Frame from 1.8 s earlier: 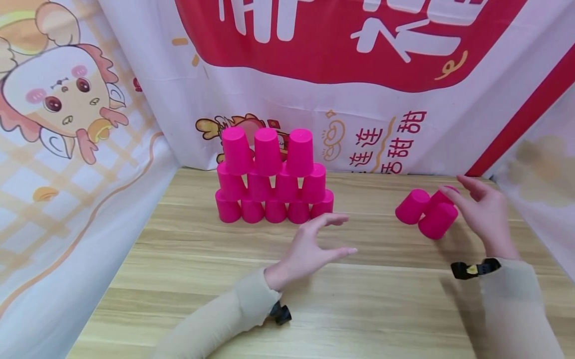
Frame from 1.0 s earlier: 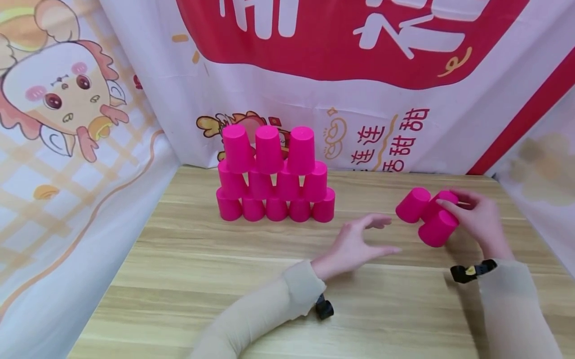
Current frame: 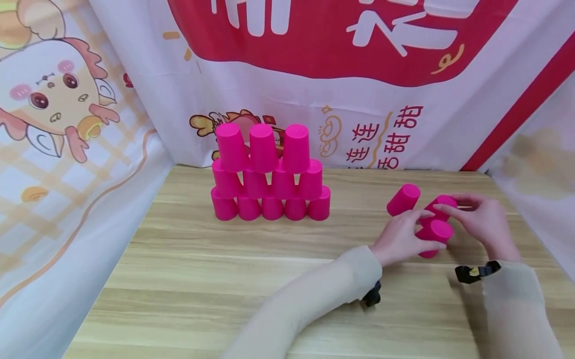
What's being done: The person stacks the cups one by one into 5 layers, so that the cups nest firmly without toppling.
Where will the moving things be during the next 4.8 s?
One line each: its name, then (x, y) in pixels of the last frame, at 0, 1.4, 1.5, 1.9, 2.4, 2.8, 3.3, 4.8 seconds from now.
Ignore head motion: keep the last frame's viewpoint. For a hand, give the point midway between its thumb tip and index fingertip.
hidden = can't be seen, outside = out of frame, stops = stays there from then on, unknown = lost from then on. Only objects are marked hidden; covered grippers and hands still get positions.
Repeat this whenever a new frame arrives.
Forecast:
pink plastic cup: (434, 237) (355, 215) (348, 217) (324, 226) (291, 212) (248, 172) (221, 107) (235, 106)
pink plastic cup: (438, 209) (437, 214) (437, 214) (437, 214) (437, 214) (437, 215) (437, 215) (408, 217)
left hand: (434, 229) (355, 207) (349, 208) (327, 217) (295, 206) (250, 162) (213, 95) (227, 101)
right hand: (438, 202) (440, 203) (440, 203) (441, 203) (440, 203) (440, 203) (440, 204) (408, 209)

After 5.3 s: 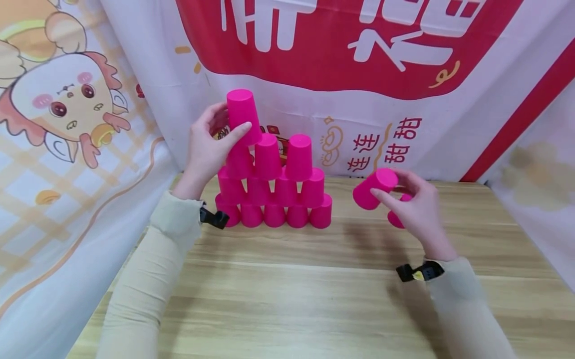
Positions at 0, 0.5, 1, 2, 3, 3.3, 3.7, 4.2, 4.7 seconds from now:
pink plastic cup: (375, 188) (346, 141) (306, 117) (279, 117) stops
pink plastic cup: (398, 213) (398, 213) (398, 213) (398, 213) (398, 213) (398, 213) (398, 213) (398, 209) (392, 198)
left hand: (235, 113) (236, 114) (235, 117) (236, 120) (229, 154) (238, 177) (247, 199) (261, 222) (270, 234)
right hand: (376, 179) (348, 125) (304, 102) (273, 103) (361, 126) (382, 151) (401, 179) (397, 202) (392, 193)

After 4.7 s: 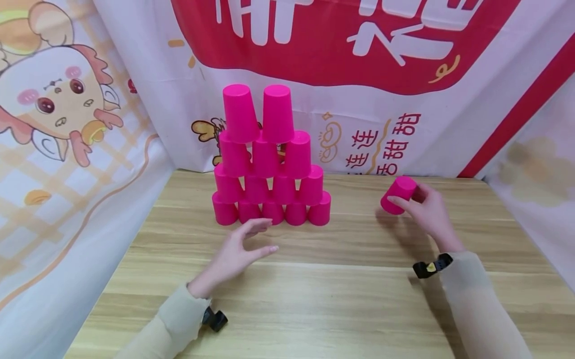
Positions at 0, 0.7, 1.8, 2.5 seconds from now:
pink plastic cup: (398, 195) (363, 146) (269, 50) (251, 61)
right hand: (392, 190) (353, 139) (262, 42) (247, 51)

